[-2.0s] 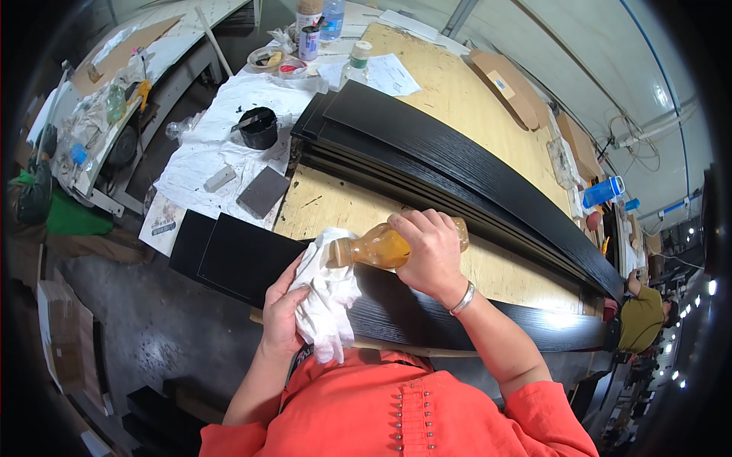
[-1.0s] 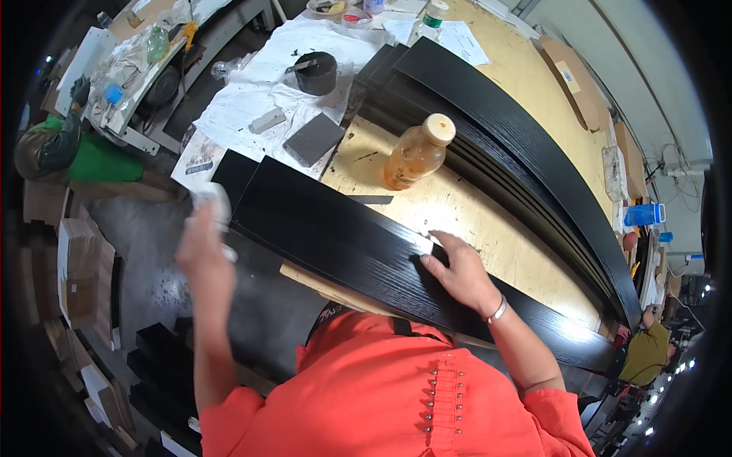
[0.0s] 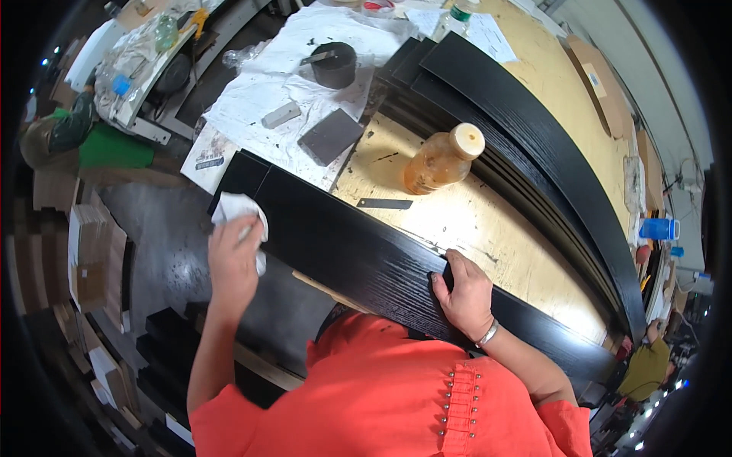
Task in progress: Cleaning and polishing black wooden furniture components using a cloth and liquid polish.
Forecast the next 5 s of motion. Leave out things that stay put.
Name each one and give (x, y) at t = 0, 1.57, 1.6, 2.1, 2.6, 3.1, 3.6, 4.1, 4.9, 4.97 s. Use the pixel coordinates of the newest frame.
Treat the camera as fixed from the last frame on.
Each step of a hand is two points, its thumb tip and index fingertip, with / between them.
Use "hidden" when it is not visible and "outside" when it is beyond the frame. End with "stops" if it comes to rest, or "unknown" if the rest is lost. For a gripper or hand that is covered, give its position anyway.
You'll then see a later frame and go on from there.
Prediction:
white cloth: (242, 222) (239, 227) (240, 225) (223, 215) (233, 208) (392, 301) (472, 293) stops
thin dark metal blade: (385, 203) (385, 203) (385, 203) (385, 203) (385, 203) (393, 200) (399, 197) hidden hidden hidden
long black wooden board: (414, 280) (430, 284) (429, 286) (429, 278) (430, 276) (458, 315) (492, 316) (490, 316) (437, 283) (436, 280)
left hand: (251, 232)/(257, 214) (243, 218)/(250, 202) (245, 213)/(251, 198) (253, 172)/(247, 156) (270, 165)/(271, 156) (419, 265)/(428, 239) (378, 186)/(381, 180) (370, 174)/(370, 165) (243, 197)/(262, 186) (246, 188)/(264, 176)
right hand: (436, 275)/(451, 253) (433, 258)/(451, 259) (433, 257)/(451, 259) (445, 257)/(460, 262) (449, 257)/(463, 261) (421, 288)/(440, 247) (474, 290)/(489, 273) (470, 287)/(484, 272) (471, 284)/(493, 269) (472, 284)/(493, 269)

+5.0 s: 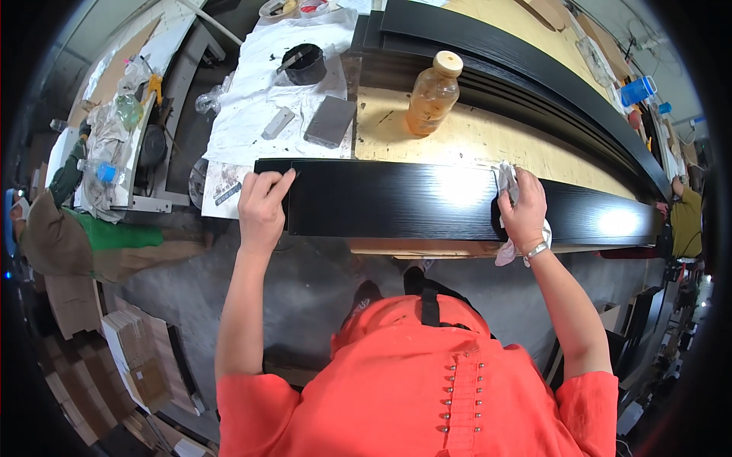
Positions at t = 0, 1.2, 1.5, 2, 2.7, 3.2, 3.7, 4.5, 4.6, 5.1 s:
thin dark metal blade: hidden (291, 222) (287, 224) (290, 225) (291, 223) (287, 216) (371, 200) hidden hidden hidden
left hand: (278, 191)/(292, 172) (281, 237)/(286, 226) (274, 233)/(284, 220) (276, 228)/(286, 218) (277, 222)/(288, 215) (277, 220)/(285, 207) (360, 203)/(362, 198) (421, 209)/(419, 214) (421, 203)/(416, 207) (306, 172)/(303, 177)

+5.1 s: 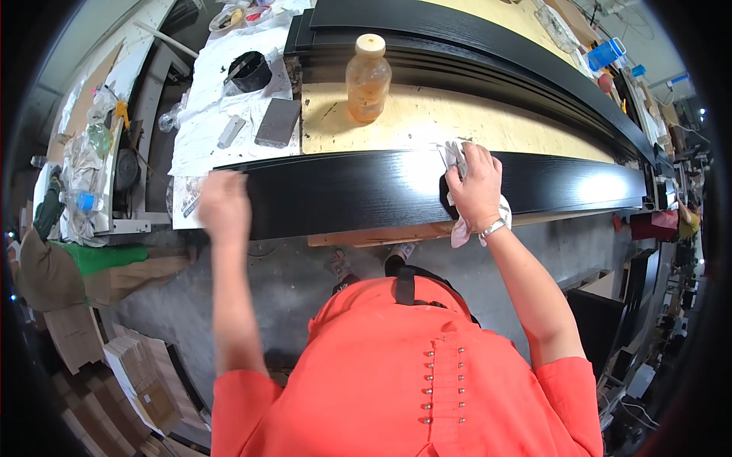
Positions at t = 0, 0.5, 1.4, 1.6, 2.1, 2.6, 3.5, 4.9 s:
white cloth: (457, 181) (454, 176) (574, 189) (571, 191) (572, 184) (469, 161) (382, 187) (433, 181)
thin dark metal blade: hidden hidden (339, 193) (332, 190) (303, 134) (325, 130) stops
long black wooden board: (435, 187) (434, 185) (496, 184) (498, 189) (477, 194) (510, 181) (466, 192) (519, 189)
left hand: (252, 176)/(250, 182) (312, 182)/(309, 186) (348, 198)/(347, 196) (342, 196)/(342, 195) (296, 111)/(288, 108) (486, 181)/(477, 147) (407, 203)/(393, 173) (432, 185)/(428, 190)
right hand: (454, 166)/(462, 150) (452, 165)/(459, 151) (576, 165)/(577, 152) (572, 173)/(574, 164) (573, 171)/(574, 161) (517, 154)/(508, 127) (495, 159)/(498, 162) (449, 188)/(445, 173)

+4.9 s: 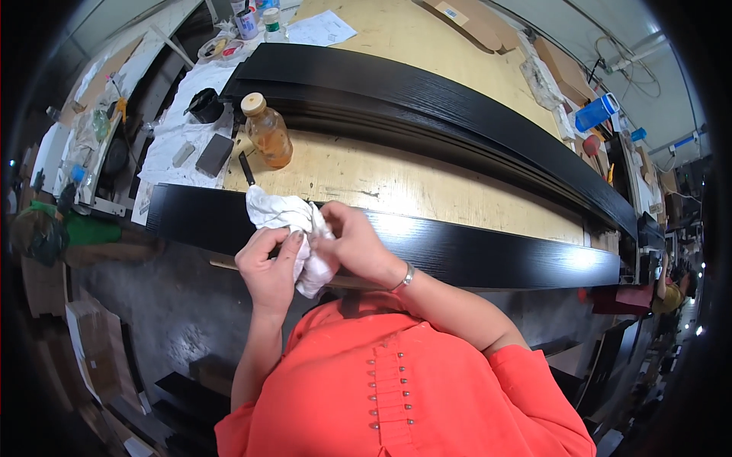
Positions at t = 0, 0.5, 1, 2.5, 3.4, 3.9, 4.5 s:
plastic bottle of amber polish: (267, 133) (267, 133) (267, 133) (267, 133) (267, 133) (267, 133) (252, 184)
white cloth: (295, 232) (298, 231) (269, 251) (319, 224) (278, 231) (278, 264) (250, 259)
left hand: (288, 235)/(284, 239) (230, 238)/(232, 239) (202, 238)/(211, 238) (241, 251)/(245, 239) (270, 314)/(269, 289) (278, 271)/(277, 255) (240, 253)/(218, 220)
right hand: (314, 241)/(319, 226) (389, 210)/(386, 211) (325, 233)/(317, 217) (433, 171)/(423, 165) (331, 203)/(323, 200) (289, 175)/(287, 164) (281, 198)/(261, 156)

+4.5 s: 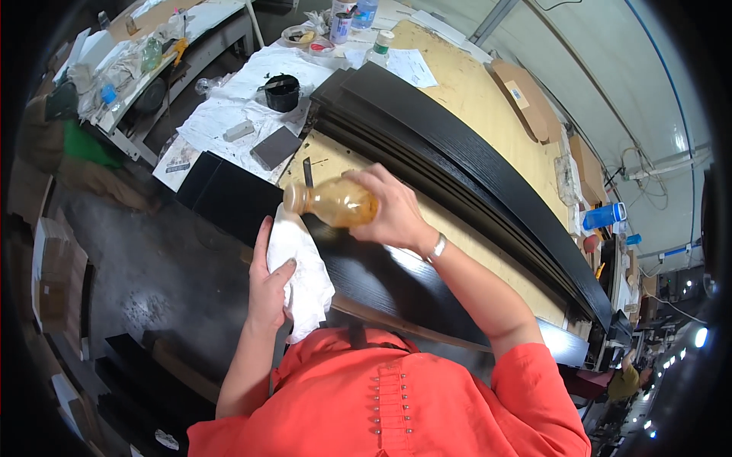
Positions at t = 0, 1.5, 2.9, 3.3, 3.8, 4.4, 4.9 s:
plastic bottle of amber polish: (336, 202) (365, 165) stops
white cloth: (301, 272) (298, 268) (293, 248) (316, 264) (302, 264) (302, 260) (358, 281)
long black wooden board: (377, 278) (377, 278) (396, 291) (402, 294) (404, 294) stops
left hand: (294, 264)/(275, 220) (342, 269)/(352, 245) (349, 255)/(363, 241) (348, 261)/(358, 248) (336, 232)/(325, 213) (333, 233)/(326, 211) (389, 300)/(399, 274)
right hand: (356, 225)/(350, 178) (357, 189)/(378, 151) (485, 282)/(481, 295) stops

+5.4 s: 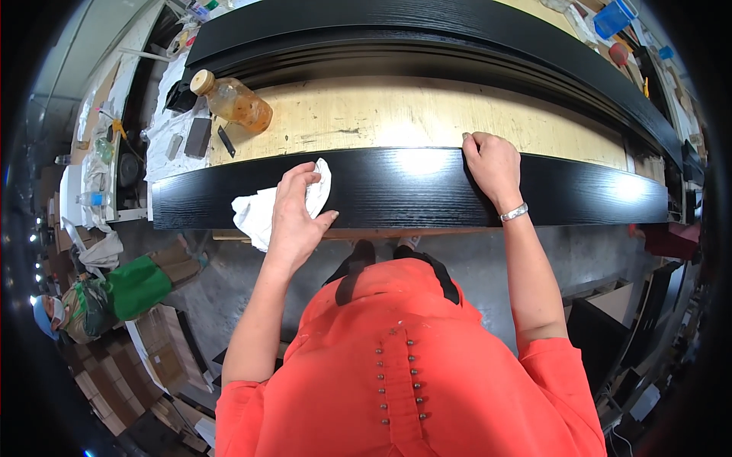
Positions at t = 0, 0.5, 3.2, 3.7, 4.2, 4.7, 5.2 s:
white cloth: (277, 208) (283, 212) (251, 225) (236, 223) (346, 222) (353, 218) (566, 228)
long black wooden board: (398, 187) (399, 187) (353, 251) stops
left hand: (326, 215)/(317, 179) (341, 223)/(326, 179) (261, 194)/(253, 177) (242, 192)/(230, 171) (388, 207)/(401, 191) (341, 188)/(354, 160) (464, 137)/(464, 120)

